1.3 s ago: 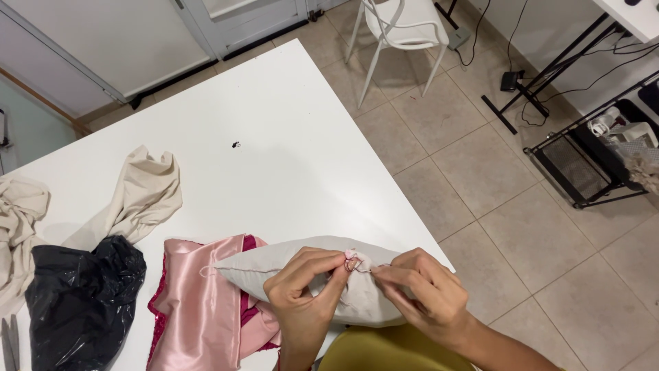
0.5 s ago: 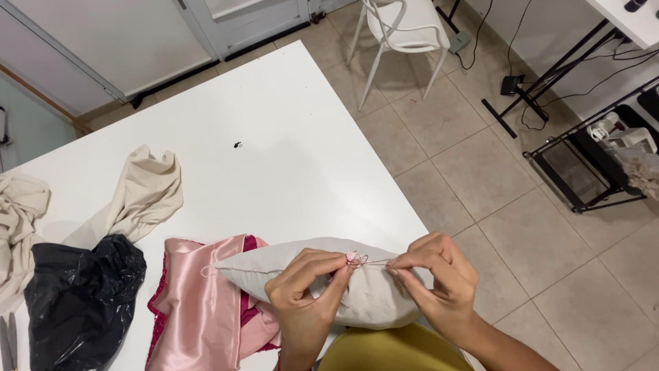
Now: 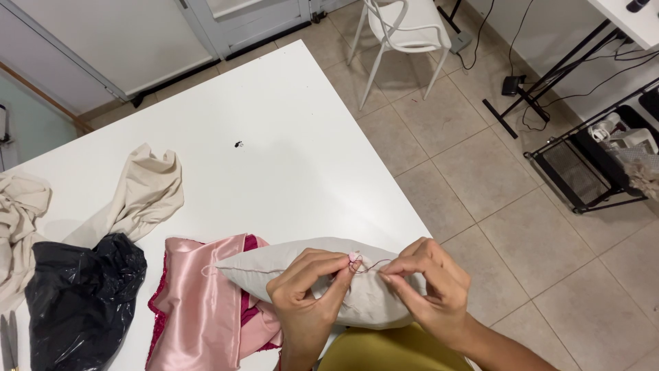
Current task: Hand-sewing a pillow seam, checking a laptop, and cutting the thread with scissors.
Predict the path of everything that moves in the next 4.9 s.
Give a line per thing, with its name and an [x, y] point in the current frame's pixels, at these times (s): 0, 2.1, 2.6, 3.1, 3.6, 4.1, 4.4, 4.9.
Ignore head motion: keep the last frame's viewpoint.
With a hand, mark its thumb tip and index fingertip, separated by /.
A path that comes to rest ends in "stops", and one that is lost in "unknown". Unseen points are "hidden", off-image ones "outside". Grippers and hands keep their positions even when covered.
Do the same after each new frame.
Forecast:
off-white pillow: [345, 283] [351, 293] [344, 298] [343, 290] [338, 287] [336, 288] [349, 284] [344, 285]
needle with dark red thread: [375, 266] hidden [377, 274] [372, 260] [366, 261] [381, 251] [363, 263] [370, 277]
left hand: [356, 261]/[352, 260] [356, 258]/[353, 259] [363, 269]/[362, 275] [361, 267]/[359, 273] [363, 264]/[359, 270] stops

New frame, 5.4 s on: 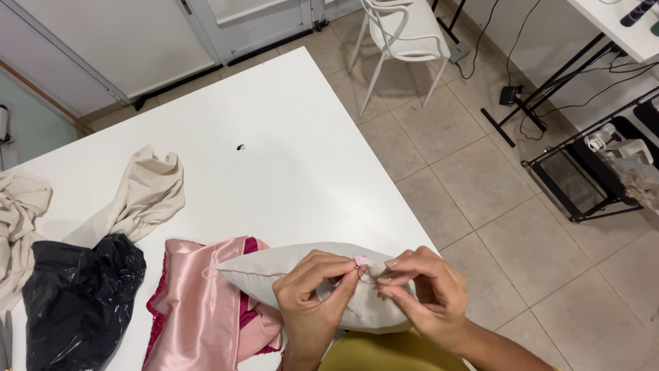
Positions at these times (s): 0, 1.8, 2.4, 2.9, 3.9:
off-white pillow: [345, 288] [354, 294] [344, 285] [405, 230] [320, 194]
pink satin fabric: [207, 306] [207, 306] [207, 306] [207, 306] [168, 324]
left hand: [359, 263]/[360, 267] [407, 343]/[399, 347] [333, 259]/[331, 259] [271, 334]/[276, 330] [207, 322]/[182, 304]
right hand: [383, 286]/[392, 266] outside [390, 283]/[389, 263] [369, 159]/[357, 156] [222, 203]/[218, 196]

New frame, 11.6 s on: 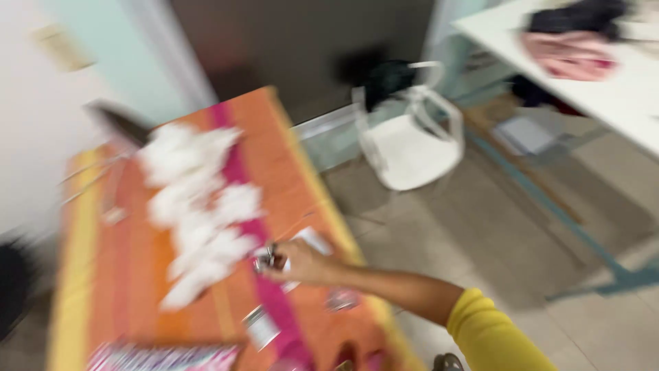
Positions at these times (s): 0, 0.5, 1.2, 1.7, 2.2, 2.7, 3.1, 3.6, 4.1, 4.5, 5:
silver scissors: [268, 256] [491, 197] outside outside outside outside outside outside stops

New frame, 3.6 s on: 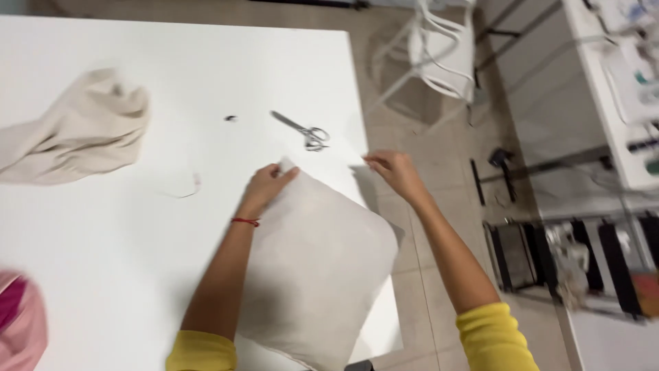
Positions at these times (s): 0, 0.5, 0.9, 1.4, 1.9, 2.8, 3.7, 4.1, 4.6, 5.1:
off-white pillow: [309, 266] [279, 300] [266, 313] outside outside outside [283, 291] stops
needle with dark red thread: [195, 188] [195, 188] [195, 188] [195, 188] [195, 188] [195, 188] [195, 188] [176, 195] [173, 259] [177, 278]
left hand: [300, 172]/[288, 171] [192, 240]/[182, 245] [189, 288]/[173, 261] outside outside outside [171, 222]/[164, 209] [174, 206]/[169, 205] [164, 269]/[154, 260] [135, 295]/[123, 287]
right hand: [368, 166]/[362, 160] [380, 297]/[368, 292] [370, 312]/[371, 327] outside outside outside [230, 293]/[237, 282] [195, 269]/[198, 253] [159, 286]/[163, 272] [209, 281]/[205, 284]

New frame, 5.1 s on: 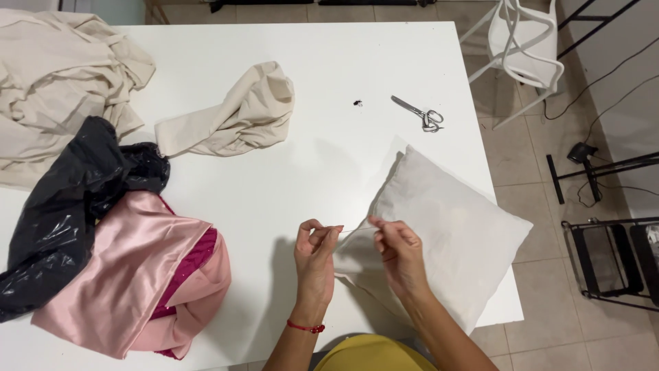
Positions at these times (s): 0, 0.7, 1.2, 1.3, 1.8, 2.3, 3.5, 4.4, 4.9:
off-white pillow: [441, 245] [441, 245] [441, 245] [441, 245] [441, 245] [441, 245] [433, 239] [428, 232] [437, 235]
needle with dark red thread: [352, 226] [350, 246] [338, 267] [348, 274] [340, 269] [355, 268] [336, 262] [360, 258] [396, 268]
left hand: [334, 232]/[320, 227] [334, 256]/[313, 260] [314, 255]/[300, 252] [309, 258]/[299, 248] [330, 264]/[330, 269] [323, 273]/[320, 283] [322, 270]/[327, 273] [324, 271]/[324, 273] [358, 287]/[357, 288]
right hand: [385, 227]/[381, 229] [364, 250]/[363, 244] [351, 274]/[349, 269] [351, 276]/[349, 271] [353, 276]/[350, 268] [405, 264]/[392, 278] [314, 273]/[312, 267] [341, 279]/[339, 275] [381, 291]/[383, 285]

